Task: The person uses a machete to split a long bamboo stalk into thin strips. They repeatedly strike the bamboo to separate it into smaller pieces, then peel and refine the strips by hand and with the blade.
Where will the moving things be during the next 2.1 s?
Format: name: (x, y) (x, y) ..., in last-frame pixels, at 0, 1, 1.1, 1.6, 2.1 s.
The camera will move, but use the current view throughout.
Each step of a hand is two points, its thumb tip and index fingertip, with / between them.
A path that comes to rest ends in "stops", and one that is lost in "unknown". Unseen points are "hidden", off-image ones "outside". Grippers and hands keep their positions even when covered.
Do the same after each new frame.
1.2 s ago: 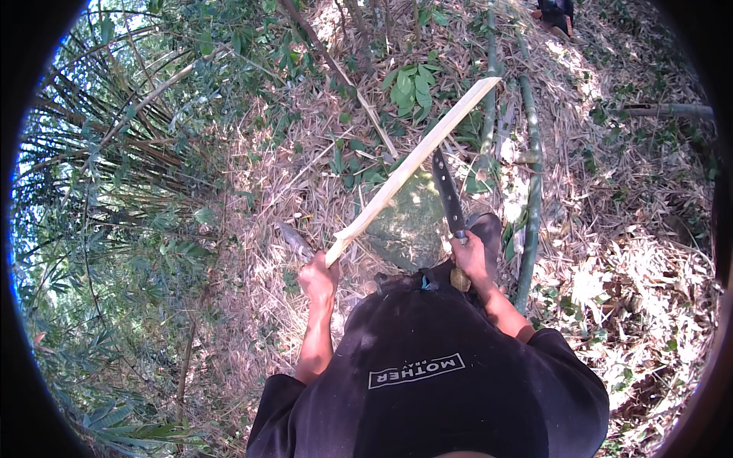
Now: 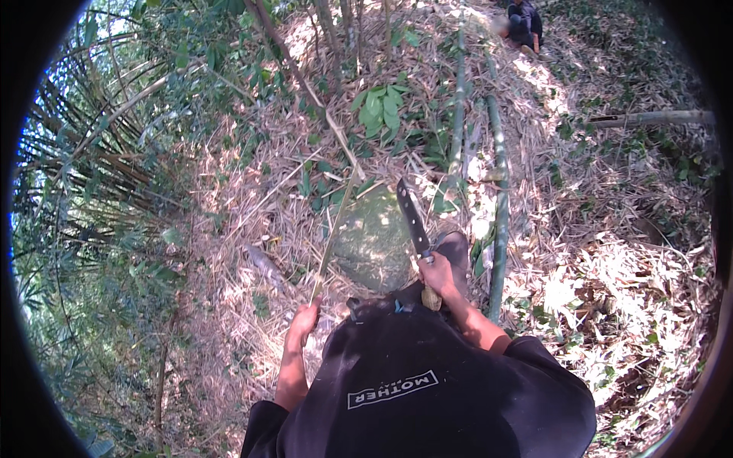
flat split bamboo strip: (333, 237) (301, 313) (301, 310) (309, 298) (309, 304)
dark machete with wooden handle: (419, 239) (432, 258) stops
left hand: (319, 296)/(317, 315) (315, 343)/(318, 355) (314, 342)/(318, 354) (315, 332)/(318, 338) (318, 338)/(320, 337)

